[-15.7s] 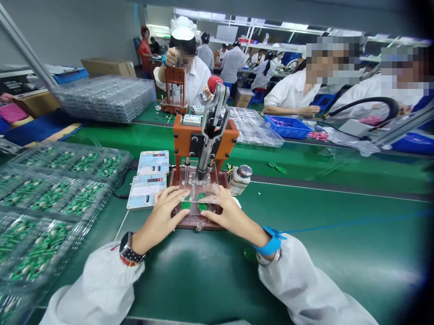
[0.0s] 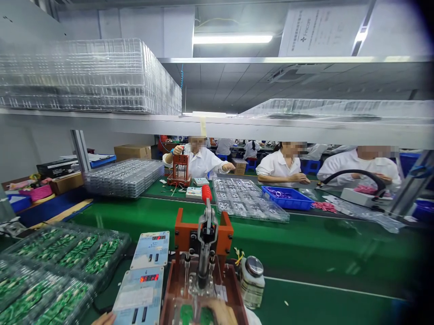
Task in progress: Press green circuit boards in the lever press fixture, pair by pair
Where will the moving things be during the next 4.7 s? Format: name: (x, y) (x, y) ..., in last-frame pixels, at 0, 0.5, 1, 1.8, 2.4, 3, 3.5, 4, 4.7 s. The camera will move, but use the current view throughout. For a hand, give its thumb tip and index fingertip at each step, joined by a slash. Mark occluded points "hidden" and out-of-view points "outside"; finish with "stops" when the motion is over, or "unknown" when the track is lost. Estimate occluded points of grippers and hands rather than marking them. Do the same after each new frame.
green circuit board: (186, 314) hidden hidden (287, 273) (287, 273) (287, 273) (287, 273) (287, 273) hidden
green circuit board: hidden hidden hidden outside (179, 324) outside stops
green circuit board: hidden hidden hidden outside outside outside outside (210, 324) outside

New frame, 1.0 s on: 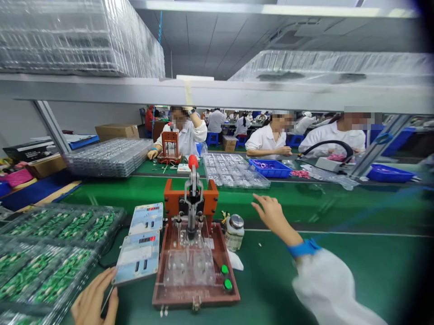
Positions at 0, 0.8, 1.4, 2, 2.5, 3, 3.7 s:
red-handled press lever: (193, 162) (193, 162) (193, 162) (193, 162) (193, 162) (193, 162) (194, 152)
green circuit board: hidden outside (175, 266) (179, 267) stops
green circuit board: hidden outside (200, 264) stops
left hand: (114, 287)/(120, 270) outside (174, 278)/(175, 266) (180, 275)/(184, 259) (182, 272)/(187, 256) (178, 271)/(188, 257) (171, 267)/(170, 238)
right hand: (255, 198)/(254, 196) outside (193, 278)/(196, 253) (199, 274)/(193, 261) (199, 271)/(194, 260) (198, 273)/(198, 255) (188, 148)/(182, 158)

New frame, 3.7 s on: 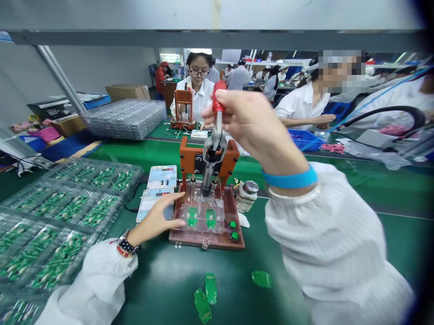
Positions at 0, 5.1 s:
left hand: (184, 216)/(184, 194) (157, 209)/(162, 185)

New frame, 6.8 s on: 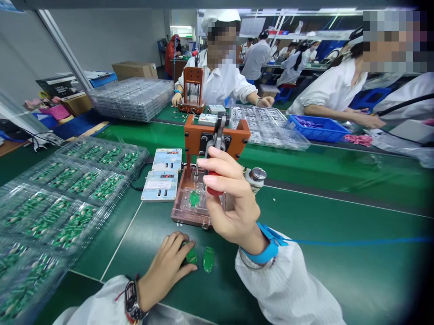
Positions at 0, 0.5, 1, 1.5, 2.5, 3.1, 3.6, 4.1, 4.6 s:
red-handled press lever: (214, 183) (214, 182) (214, 174) (226, 86) stops
green circuit board: (195, 199) (195, 199) (195, 199) (195, 199) (195, 192) (231, 177) (291, 151) stops
green circuit board: (191, 255) (194, 259) (202, 259) (204, 259) (176, 211) (199, 199) (194, 200) stops
green circuit board: (208, 259) (208, 259) (212, 261) (213, 260) (184, 207) (210, 202) stops
left hand: (197, 267)/(198, 244) (201, 278)/(201, 245) (211, 285)/(216, 250) (213, 278)/(217, 251) (181, 215)/(185, 205) (207, 208)/(214, 200) (201, 207)/(204, 191) (195, 204)/(201, 190) (193, 203)/(198, 185)
right hand: (211, 189)/(203, 188) (212, 189)/(204, 189) (206, 200)/(204, 185) (245, 105)/(247, 107) (194, 206)/(186, 203) (301, 154)/(306, 145) (215, 210)/(211, 199) (210, 209)/(207, 202) (232, 193)/(223, 189)

